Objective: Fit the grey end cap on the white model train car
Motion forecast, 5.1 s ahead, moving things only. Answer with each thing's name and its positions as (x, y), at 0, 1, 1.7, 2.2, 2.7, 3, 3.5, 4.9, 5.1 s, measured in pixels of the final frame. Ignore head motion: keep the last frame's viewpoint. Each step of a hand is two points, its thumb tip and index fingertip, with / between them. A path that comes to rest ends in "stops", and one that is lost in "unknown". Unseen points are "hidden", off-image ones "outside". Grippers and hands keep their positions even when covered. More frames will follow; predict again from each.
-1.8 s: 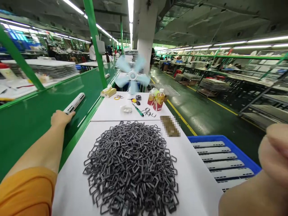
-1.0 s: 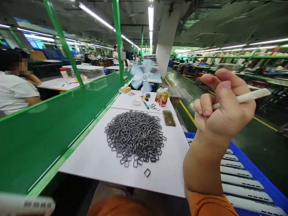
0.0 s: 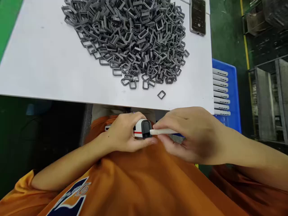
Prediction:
white stick tool: (164, 131) (157, 131) (159, 129) (155, 130) (158, 128) (161, 124) (159, 124) (154, 130) (153, 130)
left hand: (159, 140)/(147, 126) (152, 131)/(143, 123) (155, 134)/(146, 123) (154, 133)/(145, 125) (157, 136)/(146, 125) (160, 138)/(145, 125) (158, 135)/(147, 124) (152, 131)/(143, 125) (151, 130)/(142, 125)
right hand: (165, 131)/(161, 136) (161, 127)/(163, 135) (160, 126)/(165, 133) (160, 128)/(160, 133) (161, 124)/(163, 131) (161, 119)/(165, 128) (162, 119)/(163, 128) (161, 126)/(167, 136) (159, 127)/(164, 136)

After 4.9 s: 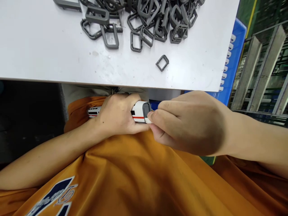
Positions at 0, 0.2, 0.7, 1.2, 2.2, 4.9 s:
white stick tool: (149, 121) (146, 120) (160, 109) (160, 111) (158, 114) (120, 116)
left hand: (145, 118)/(132, 112) (143, 117)/(132, 112) (152, 126)/(136, 115) (154, 127)/(136, 113) (148, 122)/(135, 110) unknown
right hand: (159, 115)/(165, 127) (155, 116)/(161, 127) (161, 105)/(163, 112) (159, 109)/(164, 114) (160, 109)/(161, 118) (108, 131)/(108, 115)

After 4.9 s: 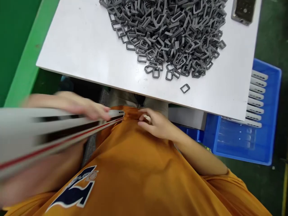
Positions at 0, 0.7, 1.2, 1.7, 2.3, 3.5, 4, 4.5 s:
white model train car: (56, 132) (152, 117) (150, 117) (149, 117) (150, 118) (149, 120) (149, 120) (149, 118)
white stick tool: (148, 118) (181, 126) (171, 125) (167, 124) (169, 121) (177, 120) (173, 119) (172, 121)
left hand: (98, 149)/(115, 110) (173, 132)/(160, 118) (169, 128)/(156, 118) (166, 127)/(155, 117) (170, 130)/(156, 119) (170, 132)/(158, 118) (174, 135)/(158, 118) (171, 129)/(159, 116)
right hand: (138, 126)/(139, 116) (183, 122)/(180, 130) (180, 123)/(182, 131) (174, 122)/(181, 135) (179, 120)/(182, 129) (185, 117)/(185, 124) (183, 117)/(185, 125) (182, 117)/(187, 127)

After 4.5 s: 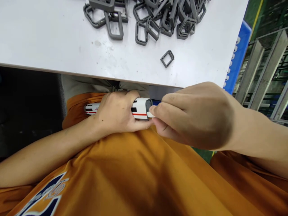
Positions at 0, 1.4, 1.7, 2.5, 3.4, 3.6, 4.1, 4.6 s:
white stick tool: (151, 115) (152, 105) (157, 106) (152, 107) (153, 112) (151, 112) (152, 112) (153, 108)
left hand: (152, 118)/(136, 104) (152, 121)/(134, 110) (151, 122)/(133, 108) (149, 120)/(135, 107) (147, 119)/(132, 107) (145, 117)/(134, 107) (146, 116)/(133, 106) (150, 120)/(132, 107)
right hand: (163, 108)/(169, 120) (159, 101)/(166, 109) (164, 101)/(164, 107) (161, 104)/(168, 113) (162, 111)/(172, 121) (159, 111)/(168, 121) (165, 110)/(168, 120) (162, 105)/(168, 113)

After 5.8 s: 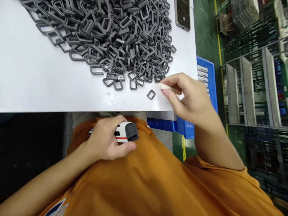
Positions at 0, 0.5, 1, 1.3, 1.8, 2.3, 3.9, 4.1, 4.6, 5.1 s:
white model train car: (120, 132) (121, 130) (122, 130) (121, 130) (120, 129) (120, 130) (109, 137) (95, 144) (54, 163) (110, 137)
white stick tool: (166, 88) (160, 100) (167, 135) (154, 142) (156, 142) (155, 145) (151, 163) (142, 145) (168, 146) (157, 136)
grey plastic end cap: (151, 94) (154, 95) (143, 119) (128, 130) (129, 128) (127, 130) (116, 138) hidden hidden hidden
left hand: (138, 142)/(124, 133) (137, 142)/(122, 132) (141, 143)/(124, 129) (142, 139)/(124, 130) (141, 138)/(126, 126) (139, 137)/(123, 128) (132, 142)/(116, 138) unknown
right hand: (163, 93)/(159, 88) (150, 99)/(151, 95) (144, 122)/(141, 120) (132, 131)/(129, 128) (131, 132)/(131, 129) (130, 133)/(129, 131) (127, 159)/(120, 141) (117, 163)/(117, 124) (136, 165)/(136, 137) (119, 149)/(120, 118)

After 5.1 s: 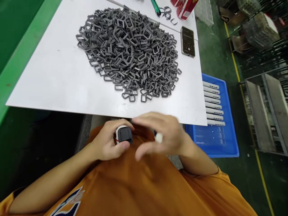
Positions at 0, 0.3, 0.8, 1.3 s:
white model train car: (123, 135) (119, 140) (129, 131) (131, 135)
white stick tool: (159, 137) (158, 104) (165, 108) (169, 120)
grey plastic end cap: (149, 96) (150, 96) (154, 101) (153, 109)
left hand: (134, 142)/(132, 132) (128, 147)/(129, 136) (141, 142)/(131, 132) (145, 151)/(133, 133)
right hand: (130, 143)/(133, 120) (151, 96)/(149, 98) (157, 103)/(154, 98) (155, 115)/(152, 117)

